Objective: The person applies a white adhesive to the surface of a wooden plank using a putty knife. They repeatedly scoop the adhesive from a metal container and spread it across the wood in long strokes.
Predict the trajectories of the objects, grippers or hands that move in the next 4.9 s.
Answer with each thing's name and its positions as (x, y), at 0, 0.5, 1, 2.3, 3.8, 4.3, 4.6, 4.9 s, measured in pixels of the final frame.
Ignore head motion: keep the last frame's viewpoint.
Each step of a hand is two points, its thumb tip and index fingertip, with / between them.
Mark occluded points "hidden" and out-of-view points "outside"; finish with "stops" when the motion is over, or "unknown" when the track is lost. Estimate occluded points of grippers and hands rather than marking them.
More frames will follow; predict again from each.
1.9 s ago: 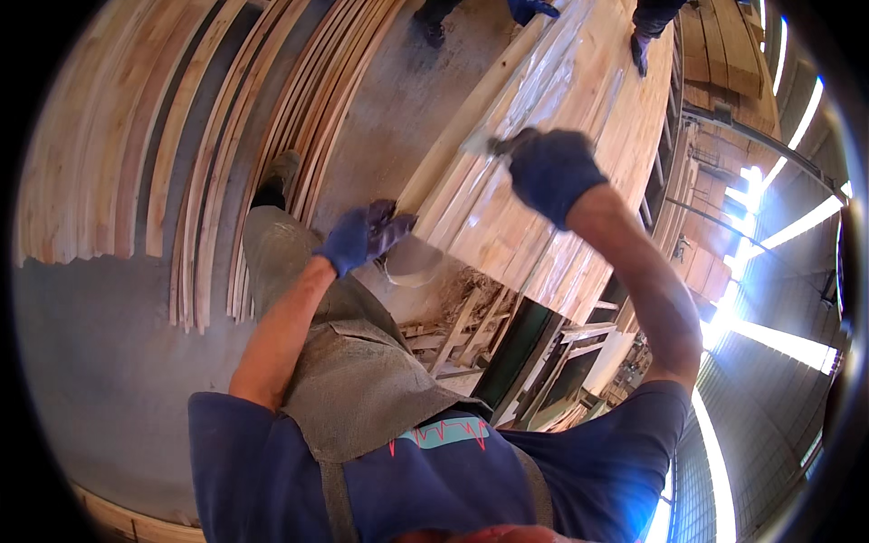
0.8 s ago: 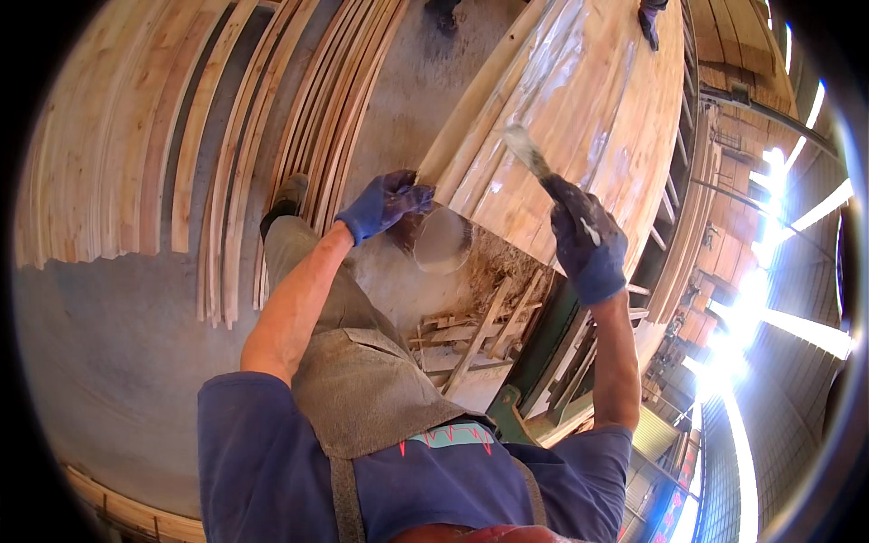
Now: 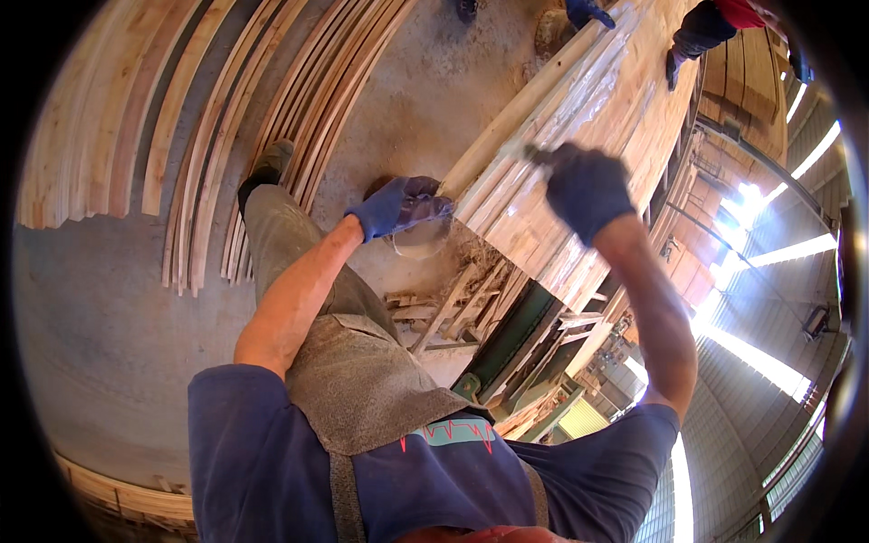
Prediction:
putty knife: (532, 153) (567, 117) (580, 107) (610, 72) (555, 144) (572, 117) (600, 90) (624, 98)
large glued wooden panel: (584, 138) (585, 149) (586, 142) (600, 130) (598, 132) (589, 125) (594, 134) (589, 135)
right hand: (560, 182)/(553, 159) (588, 140)/(591, 139) (601, 132)/(602, 136) (629, 87)/(622, 79) (576, 168)/(566, 161) (610, 127)/(602, 120) (613, 108)/(609, 106) (634, 109)/(625, 105)

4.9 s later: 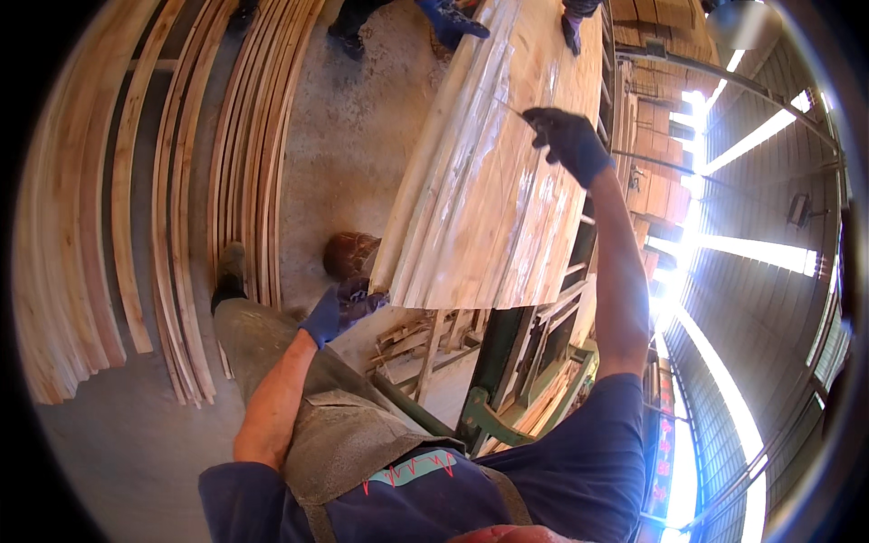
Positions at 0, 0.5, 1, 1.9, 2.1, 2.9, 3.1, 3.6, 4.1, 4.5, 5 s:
putty knife: (517, 114) (469, 203) (464, 166) (420, 283) (414, 317) (457, 306) (456, 308) (459, 310) (474, 262) (480, 291) (522, 143)
large glued wooden panel: (496, 163) (501, 161) (492, 169) (492, 169) (497, 186) (503, 214) (499, 209) (504, 196) (498, 198) (502, 195) (492, 186)
left hand: (379, 301)/(381, 291) (378, 300)/(380, 289) (380, 298)/(382, 290) (381, 298)/(380, 284) (381, 298)/(381, 286) (381, 296)/(380, 285) (380, 296)/(380, 284) (414, 299)/(411, 293) (409, 289)/(405, 285) (394, 282)/(396, 277) (385, 284)/(392, 271)
right hand: (531, 123)/(522, 120) (492, 222)/(487, 216) (505, 173)/(493, 164) (458, 313)/(455, 296) (452, 343)/(450, 325) (483, 333)/(478, 320) (485, 332)/(485, 324) (494, 332)/(494, 324) (503, 282)/(504, 266) (493, 310)/(489, 296) (537, 153)/(531, 151)

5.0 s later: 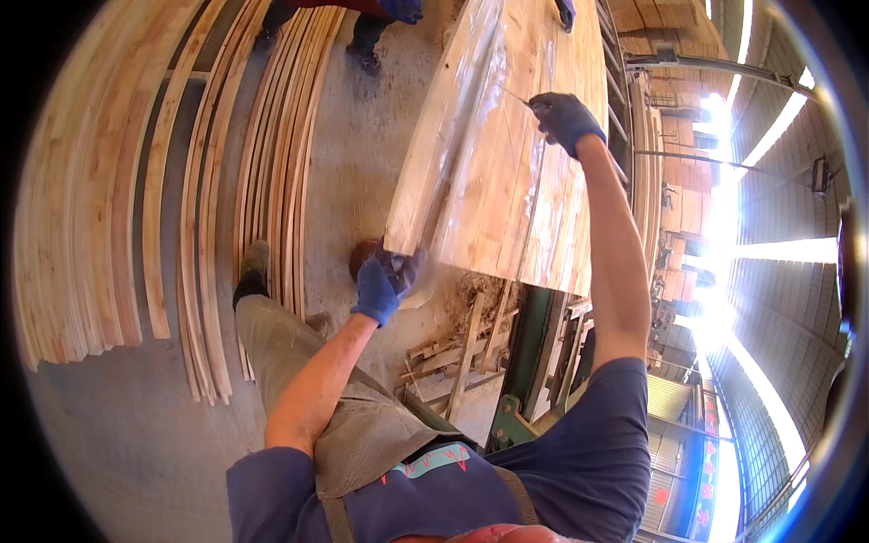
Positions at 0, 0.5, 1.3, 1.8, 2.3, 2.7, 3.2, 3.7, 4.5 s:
putty knife: (523, 100) (523, 109) (473, 238) (465, 268) (477, 231) (591, 277) (517, 335) (526, 314) (600, 275)
large glued wooden panel: (502, 149) (517, 120) (510, 153) (514, 153) (508, 156) (541, 193) (558, 204) (572, 176) (589, 208)
left hand: (398, 251)/(406, 239) (420, 260)/(416, 248) (419, 260)/(407, 245) (416, 254)/(410, 240) (417, 258)/(397, 236) (432, 322)/(433, 306) (455, 255)/(454, 260) (449, 243)/(448, 260) (399, 227)/(391, 230)
right hand: (539, 107)/(535, 110) (536, 116)/(526, 114) (513, 251)/(507, 243) (506, 282)/(505, 268) (511, 254)/(512, 244) (597, 300)/(598, 287) (507, 356)/(498, 344) (515, 331)/(506, 319) (593, 287)/(585, 277)

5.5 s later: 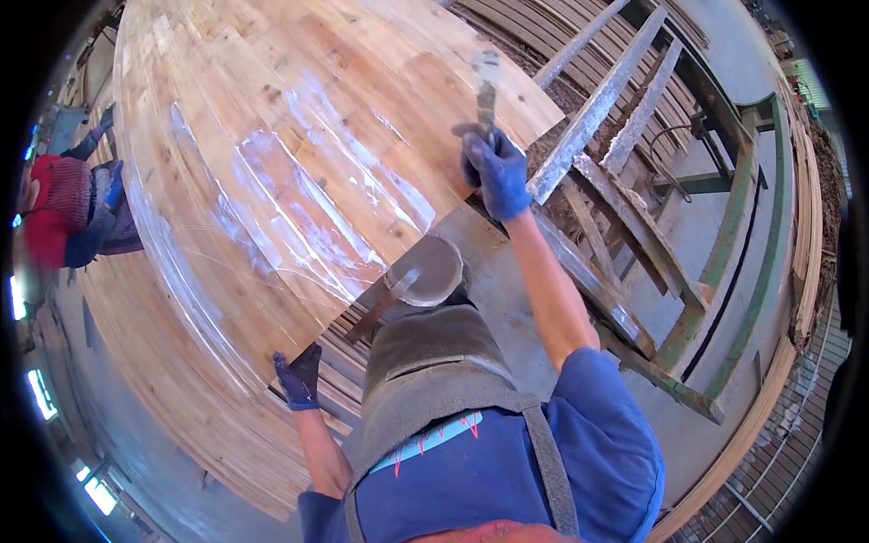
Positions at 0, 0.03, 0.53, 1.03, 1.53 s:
putty knife: (486, 98) (493, 104) (484, 188) (481, 183) (530, 160)
left hand: (273, 356)/(287, 336) (271, 356)/(285, 336) (260, 362)/(273, 343) stops
right hand: (470, 145)/(460, 140) (474, 151)/(465, 144) (460, 220)/(463, 219) (441, 214)/(447, 214) (514, 192)/(510, 179)

